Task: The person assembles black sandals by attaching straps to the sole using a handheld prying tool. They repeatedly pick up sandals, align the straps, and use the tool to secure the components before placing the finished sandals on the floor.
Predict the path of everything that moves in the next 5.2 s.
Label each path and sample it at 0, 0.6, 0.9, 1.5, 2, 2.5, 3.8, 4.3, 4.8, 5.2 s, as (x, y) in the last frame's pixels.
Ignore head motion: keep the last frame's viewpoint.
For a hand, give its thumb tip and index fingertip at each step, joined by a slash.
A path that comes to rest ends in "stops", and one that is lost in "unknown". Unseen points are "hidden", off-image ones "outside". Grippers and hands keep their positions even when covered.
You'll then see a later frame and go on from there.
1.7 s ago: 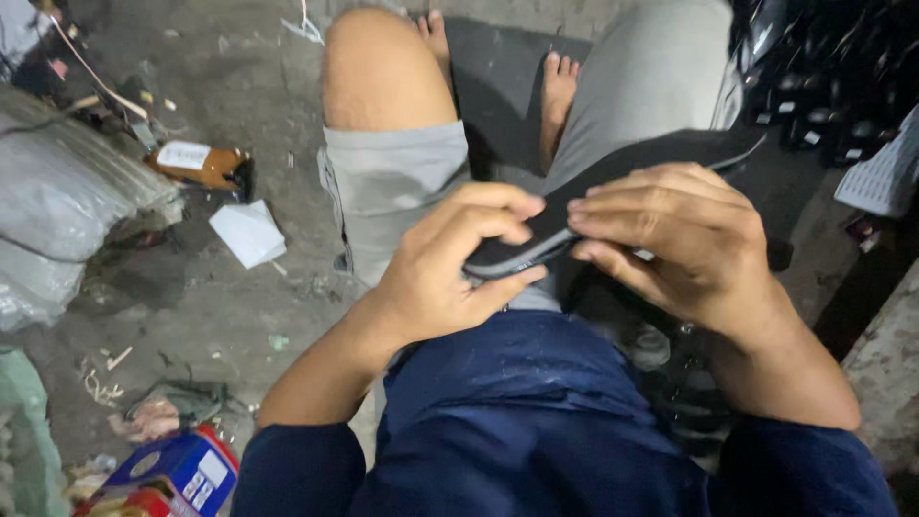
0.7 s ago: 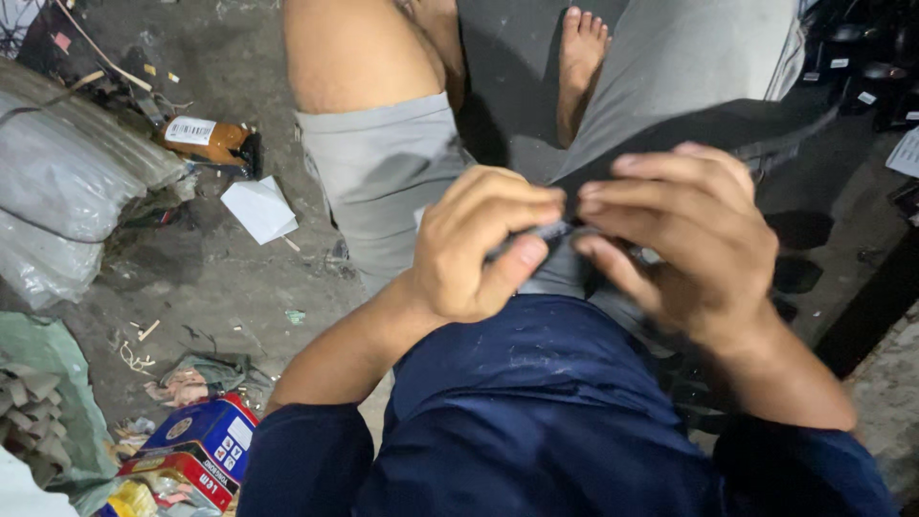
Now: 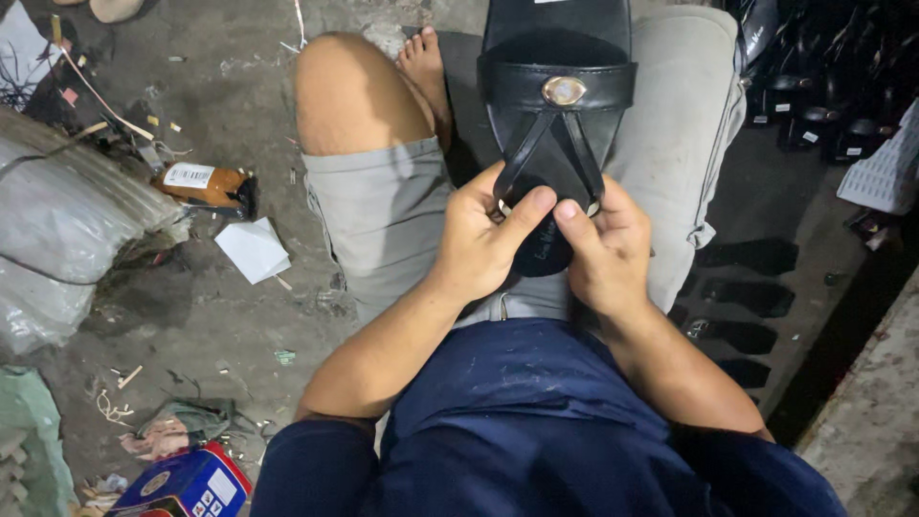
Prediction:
black thong sandal with gold ornament: (553, 129) (514, 185) (523, 196) (524, 228) (529, 272) (531, 286) (581, 231) (582, 227) (585, 236) (588, 244)
black-handled hammer: hidden (629, 252) (629, 252) (629, 252) (629, 252) (629, 252) (669, 333) (670, 324) (663, 341) (673, 339)
left hand: (547, 197)/(553, 179) (495, 192)/(505, 172) (497, 206)/(506, 202) (470, 235)/(485, 194) (489, 255)/(500, 229) (507, 254)/(521, 221) (560, 329)/(593, 163) (562, 326)/(604, 170) (577, 315)/(599, 191) (581, 314)/(616, 200)
right hand: (564, 204)/(560, 167) (547, 240)/(538, 223) (538, 243)/(532, 227) (560, 273)/(554, 261) (578, 306)/(581, 289) (568, 308)/(572, 287) (623, 351)/(618, 333) (611, 340)/(608, 328) (608, 342)/(615, 332) (609, 343)/(615, 331)

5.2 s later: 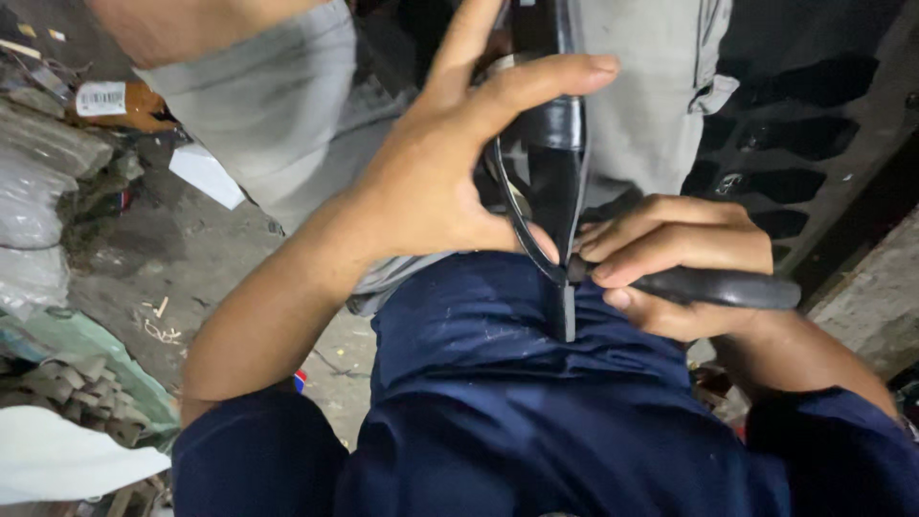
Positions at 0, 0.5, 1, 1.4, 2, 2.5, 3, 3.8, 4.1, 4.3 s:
black thong sandal with gold ornament: (554, 161) (558, 176) (557, 185) (542, 180) (555, 194) (564, 177) (573, 170) (505, 241) (489, 225) (485, 229)
black-handled hammer: (682, 284) (734, 220) (767, 220) (702, 256) (766, 240) (874, 237) (806, 224) (768, 279) (674, 266) (651, 259)
left hand: (559, 255)/(584, 88) (537, 289)/outside (576, 240)/(585, 24) (562, 238)/outside (562, 267)/(562, 119) (582, 254)/(598, 93) (591, 229)/(593, 158) (554, 342)/(600, 121) (526, 292)/(556, 171) (522, 277)/(553, 173)
right hand: (600, 284)/(605, 270) (639, 218)/(647, 195) (652, 235)/(651, 215) (611, 242)/(621, 226) (657, 262)/(657, 242) (696, 252)/(697, 235) (676, 217)/(690, 200) (654, 296)/(656, 275) (594, 270)/(599, 254) (575, 257)/(580, 245)

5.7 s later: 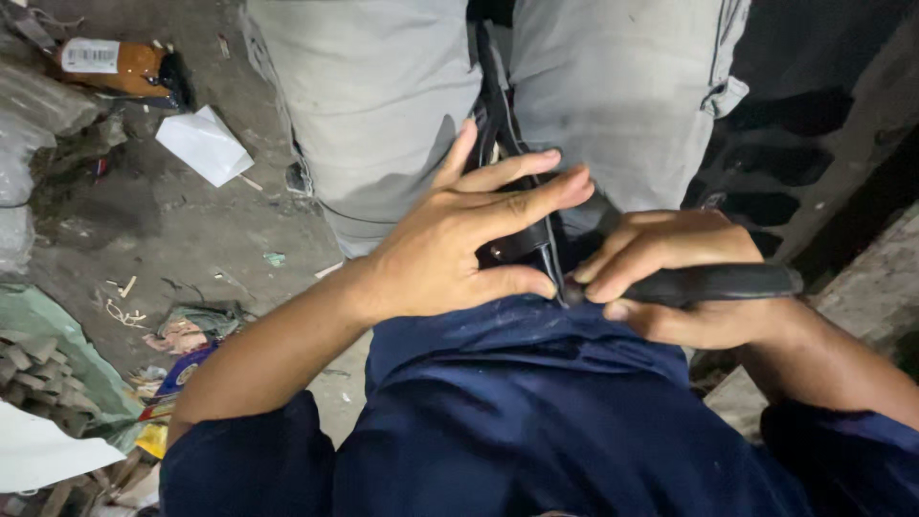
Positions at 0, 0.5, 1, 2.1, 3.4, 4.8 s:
black thong sandal with gold ornament: (514, 165) (520, 163) (518, 153) (516, 183) (517, 206) (517, 231)
black-handled hammer: (678, 284) (663, 258) (702, 275) (658, 331) (645, 295) (637, 210)
left hand: (551, 303)/(586, 182) (539, 274)/(583, 173) (557, 262)/(592, 178) (537, 307)/(547, 169) (500, 263)/(513, 61) (501, 246)/(496, 116)
right hand: (598, 307)/(594, 288) (605, 281)/(596, 265) (603, 304)/(612, 237) (589, 323)/(592, 310) (591, 315)/(590, 296) (591, 248)/(592, 228)

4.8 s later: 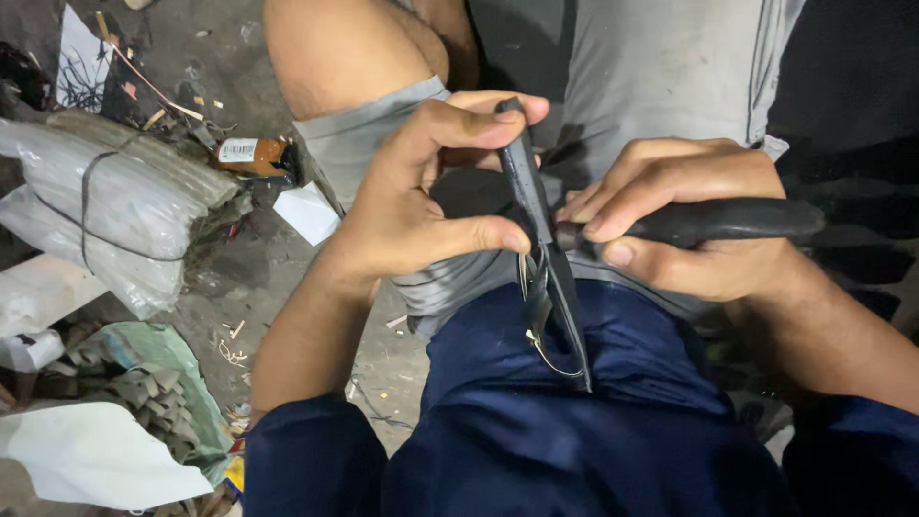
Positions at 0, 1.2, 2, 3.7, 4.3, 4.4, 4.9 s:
black thong sandal with gold ornament: (543, 244) (596, 1) outside outside outside outside hidden
black-handled hammer: (689, 223) hidden (586, 187) stops
black rubber outsole: hidden hidden (649, 142) hidden hidden hidden outside
left hand: (521, 255)/(499, 145) (815, 187)/outside outside (280, 1)/outside outside outside outside
right hand: (601, 249)/(597, 230) (761, 197)/(750, 157) (665, 117)/(676, 105) unknown

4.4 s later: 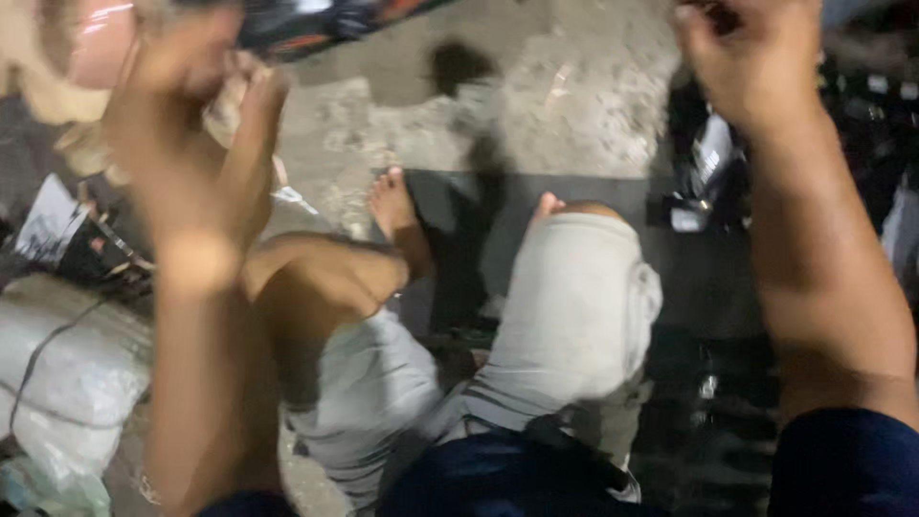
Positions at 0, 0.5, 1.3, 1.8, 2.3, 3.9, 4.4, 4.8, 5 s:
black rubber outsole: hidden outside outside outside hidden outside outside outside (491, 203)
left hand: (273, 106)/(236, 81) (321, 36)/(304, 4) (315, 10)/(297, 28) (365, 35)/outside (313, 37)/outside outside outside outside (382, 200)/(404, 173)
right hand: (700, 27)/(699, 14) outside outside outside unknown

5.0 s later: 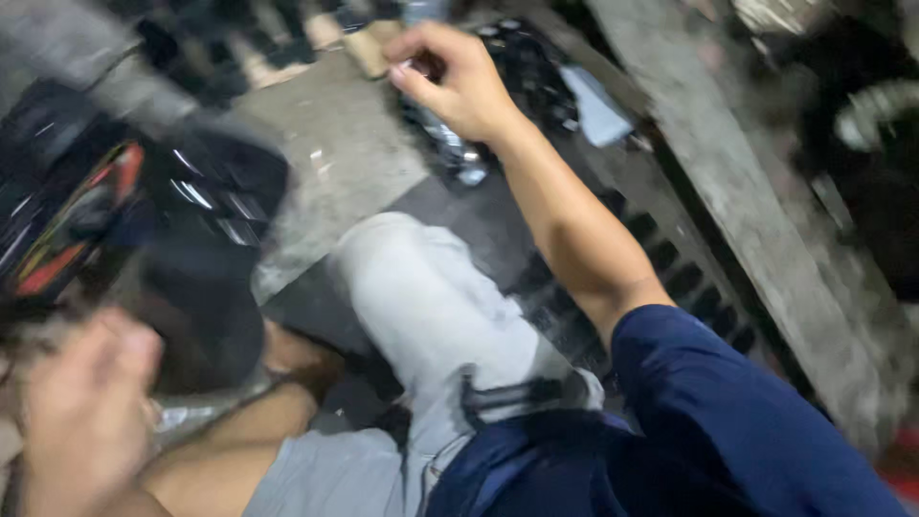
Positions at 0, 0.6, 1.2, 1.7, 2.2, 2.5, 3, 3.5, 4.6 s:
black rubber outsole: (208, 258) (408, 340) (399, 343) stops
black strapped sandal upper with tan underside: hidden hidden hidden (459, 56) (153, 258) (110, 253) outside outside (86, 328)
left hand: (156, 335)/(167, 311) (366, 350)/(353, 332) outside/(216, 507) (308, 310)/(253, 267) (150, 256)/(116, 217) (93, 249)/(72, 216) (201, 269)/(196, 244) (224, 264)/(189, 242) outside
right hand: (402, 62)/(405, 48) outside/(696, 1) unknown

